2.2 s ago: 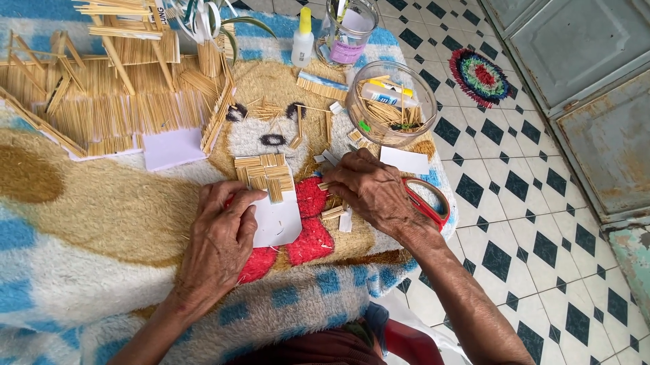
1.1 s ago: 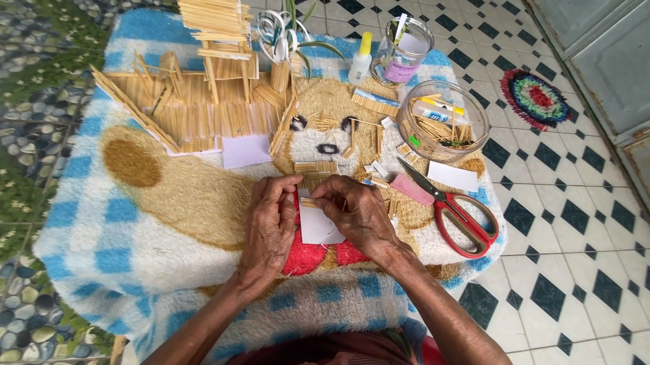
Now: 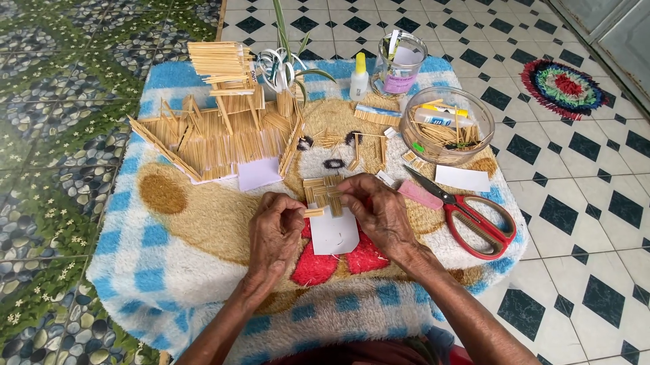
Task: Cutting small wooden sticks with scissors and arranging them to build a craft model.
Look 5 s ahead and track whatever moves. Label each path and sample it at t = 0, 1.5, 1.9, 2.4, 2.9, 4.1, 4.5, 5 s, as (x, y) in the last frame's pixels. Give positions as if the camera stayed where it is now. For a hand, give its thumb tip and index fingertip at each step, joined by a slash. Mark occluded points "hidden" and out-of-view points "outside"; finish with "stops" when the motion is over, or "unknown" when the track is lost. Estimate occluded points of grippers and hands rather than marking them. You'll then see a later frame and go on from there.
left hand: (298, 210)/(301, 213) (307, 214)/(307, 212) (294, 215)/(303, 214) (294, 220)/(305, 213) (307, 215)/(309, 212) (316, 219)/(316, 218) stops
right hand: (342, 198)/(339, 191) (348, 205)/(350, 200) (347, 206)/(348, 201) (347, 206)/(348, 201) (345, 207)/(346, 202) (342, 211)/(343, 206) stops

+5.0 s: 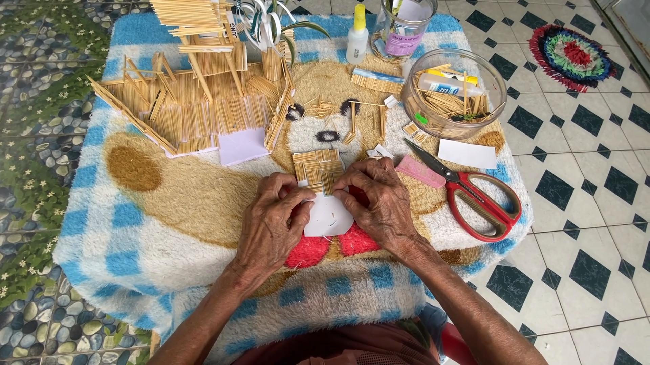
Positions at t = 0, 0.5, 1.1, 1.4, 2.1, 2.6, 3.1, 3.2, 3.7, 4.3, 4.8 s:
small square tile of glued sticks: (410, 129) (410, 129) (410, 129) (410, 129) (385, 140) (362, 151) (336, 167) (381, 153) hidden hidden hidden
left hand: (306, 200)/(307, 196) (297, 200)/(298, 194) (300, 202)/(301, 192) (300, 203)/(301, 193) (297, 201)/(299, 190) (284, 189)/(296, 188) (282, 189)/(294, 187) (281, 189)/(293, 186) (288, 194)/(291, 184) stops
right hand: (336, 192)/(339, 188) (340, 191)/(342, 187) (408, 177)/(406, 171) (430, 148)/(433, 146) (411, 127)/(415, 127) (367, 153)/(365, 153) (347, 167)/(343, 160) (387, 157)/(385, 149) (418, 178)/(414, 174) (380, 146)/(376, 146) (369, 161)/(370, 155)

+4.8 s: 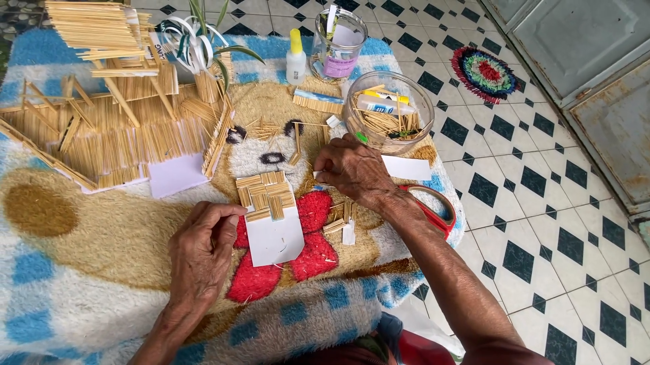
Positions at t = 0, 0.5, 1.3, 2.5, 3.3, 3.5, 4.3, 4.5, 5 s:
small square tile of glued sticks: hidden hidden (249, 227) (249, 210) (250, 212) (250, 212) (250, 212) (251, 211) hidden
left hand: (239, 223)/(242, 213) (250, 224)/(253, 220) (247, 226)/(247, 225) (239, 205)/(237, 211) (248, 209)/(238, 213) (249, 210)/(239, 213) (250, 217)/(245, 212) (249, 218)/(244, 212) (233, 212)/(252, 199)
right hand: (320, 180)/(321, 174) (290, 224)/(286, 224) (262, 222)/(258, 216) (289, 212)/(284, 211) (287, 214)/(282, 213) stops

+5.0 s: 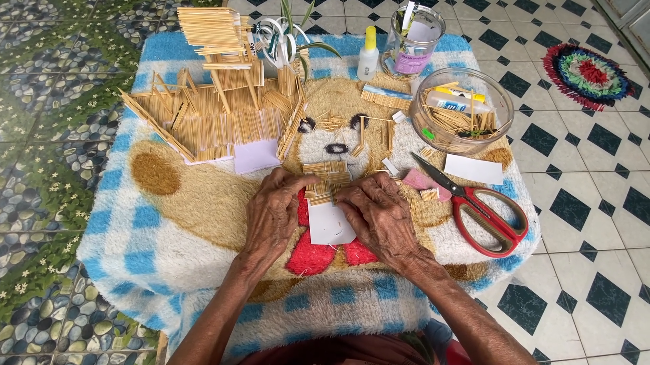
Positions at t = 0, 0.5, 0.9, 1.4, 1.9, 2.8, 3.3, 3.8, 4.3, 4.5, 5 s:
left hand: (295, 192)/(312, 182) (295, 196)/(313, 185) (294, 196)/(312, 184) (301, 198)/(302, 192) (303, 200)/(301, 195) (302, 194)/(301, 182) (304, 195)/(302, 179) (302, 198)/(298, 194) (289, 183)/(295, 176) (289, 174)/(298, 166) (295, 175)/(306, 158)
right hand: (340, 200)/(336, 198) (339, 201)/(339, 199) (340, 200)/(338, 199) (340, 200)/(338, 199) (339, 200)/(339, 198) (348, 194)/(354, 183) (344, 190)/(352, 173) (344, 192)/(350, 171) (349, 187)/(352, 172) (354, 175)/(348, 165) (355, 170)/(343, 159)

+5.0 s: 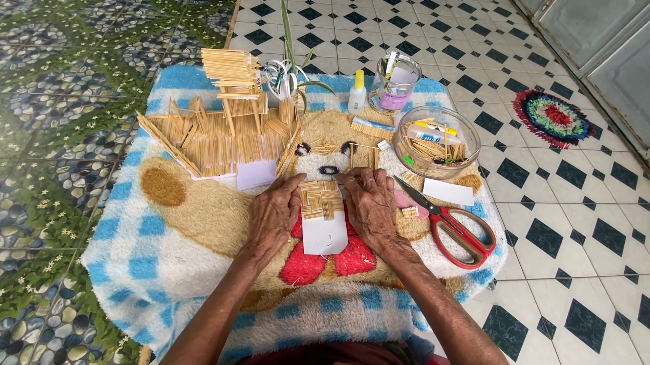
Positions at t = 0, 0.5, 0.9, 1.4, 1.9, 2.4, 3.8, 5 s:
right hand: (348, 186)/(337, 177) (340, 182)/(327, 179) (338, 182)/(326, 181) (349, 173)/(340, 171) (416, 210)/(417, 207) (418, 208)/(423, 197) (424, 175)/(420, 170) (373, 204)/(372, 201)

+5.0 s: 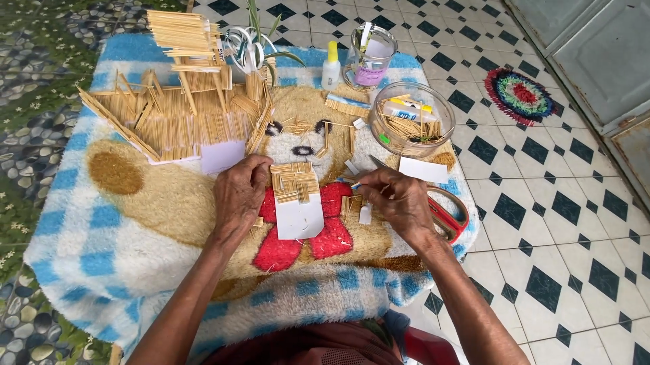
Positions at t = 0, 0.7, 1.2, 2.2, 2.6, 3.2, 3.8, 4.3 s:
bunch of thin wooden sticks: hidden hidden hidden (395, 198) (365, 190) (384, 202) (379, 200) (374, 197)
left hand: (266, 166)/(274, 164) (263, 166)/(273, 164) (263, 166)/(273, 163) (262, 167)/(272, 165) (262, 167)/(272, 164) (261, 165)/(272, 164) (260, 164)/(270, 162) (347, 231)/(342, 195)
right hand: (350, 183)/(349, 180) (342, 188)/(340, 190) (344, 217)/(349, 201) (402, 193)/(400, 183) (371, 183)/(369, 177) (400, 184)/(398, 182) (395, 203)/(393, 202) (390, 221)/(389, 210)

